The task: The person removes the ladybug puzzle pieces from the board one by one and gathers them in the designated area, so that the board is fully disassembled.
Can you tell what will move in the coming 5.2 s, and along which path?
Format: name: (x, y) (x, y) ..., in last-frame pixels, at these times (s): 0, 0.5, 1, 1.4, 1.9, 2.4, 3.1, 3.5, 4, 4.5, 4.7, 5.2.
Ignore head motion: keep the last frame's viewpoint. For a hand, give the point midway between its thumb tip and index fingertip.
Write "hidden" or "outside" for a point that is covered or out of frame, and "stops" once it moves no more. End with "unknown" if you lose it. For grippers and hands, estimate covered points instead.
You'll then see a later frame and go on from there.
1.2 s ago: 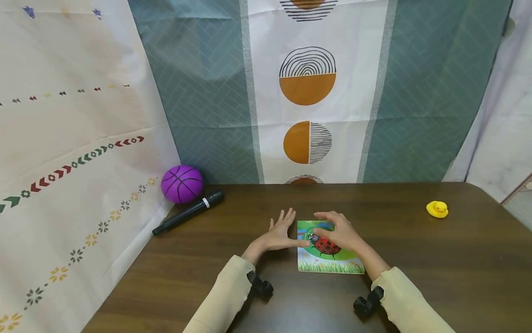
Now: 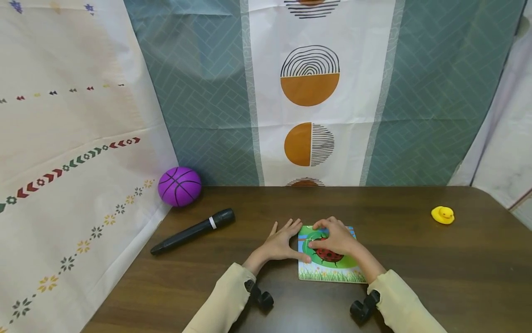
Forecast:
green corner puzzle piece: (309, 233) (309, 233) (309, 233) (311, 233) (310, 232) (316, 226) (358, 211) (363, 212) stops
right hand: (308, 238) (307, 237) (307, 236) (309, 233) (310, 229) (317, 221) (362, 206) (364, 206) (365, 206) (337, 211) (322, 226) (315, 237)

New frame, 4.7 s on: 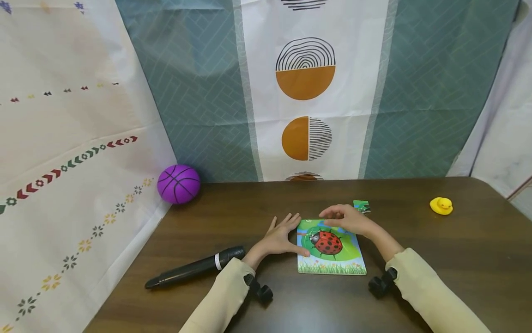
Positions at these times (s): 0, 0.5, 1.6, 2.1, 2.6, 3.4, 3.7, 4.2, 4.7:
right hand: (320, 220) (313, 231) (313, 232) (317, 220) (321, 223) (320, 224) (321, 228) stops

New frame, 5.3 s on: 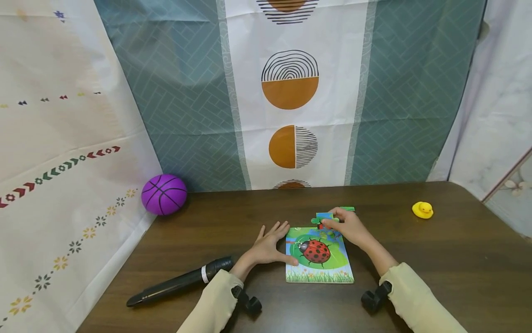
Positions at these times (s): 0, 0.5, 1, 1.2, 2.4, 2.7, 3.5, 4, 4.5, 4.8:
blue and red edge puzzle piece: (324, 220) (351, 210) (366, 208) (366, 208) (365, 212) stops
right hand: (323, 223) (349, 211) (364, 205) (365, 205) (367, 208) (360, 205) (322, 244) stops

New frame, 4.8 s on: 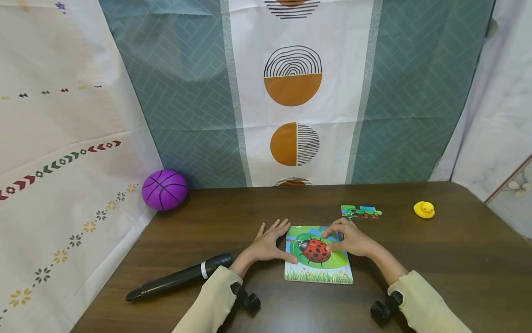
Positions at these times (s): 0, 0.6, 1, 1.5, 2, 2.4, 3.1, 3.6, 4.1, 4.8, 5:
blue and green corner puzzle piece: (333, 236) (333, 236) (330, 232) (330, 231) (336, 225) (351, 216) (395, 211) (392, 212) stops
right hand: (322, 244) (322, 236) (323, 233) (325, 230) (331, 222) (349, 212) (395, 208) stops

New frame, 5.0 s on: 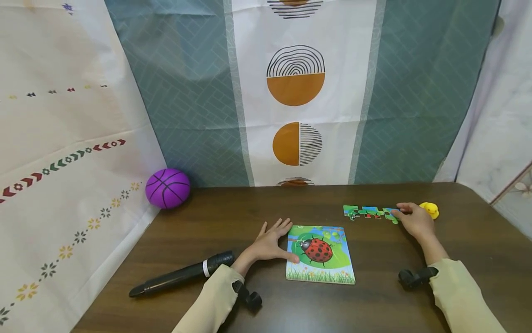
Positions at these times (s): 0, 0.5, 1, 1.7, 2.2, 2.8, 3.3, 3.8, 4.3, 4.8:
right hand: (393, 208) (353, 203) (307, 232) (302, 251) (302, 251) (302, 251) (303, 249) stops

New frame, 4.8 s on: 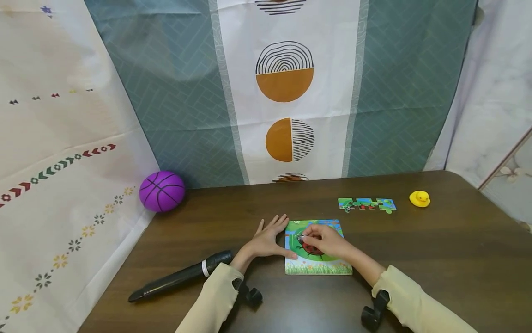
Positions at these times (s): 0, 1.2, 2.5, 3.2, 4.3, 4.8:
green edge puzzle piece with ladybug head: (297, 242) (295, 242) (343, 212) (348, 218) stops
right hand: (300, 240) (298, 240) (347, 207) (351, 214) stops

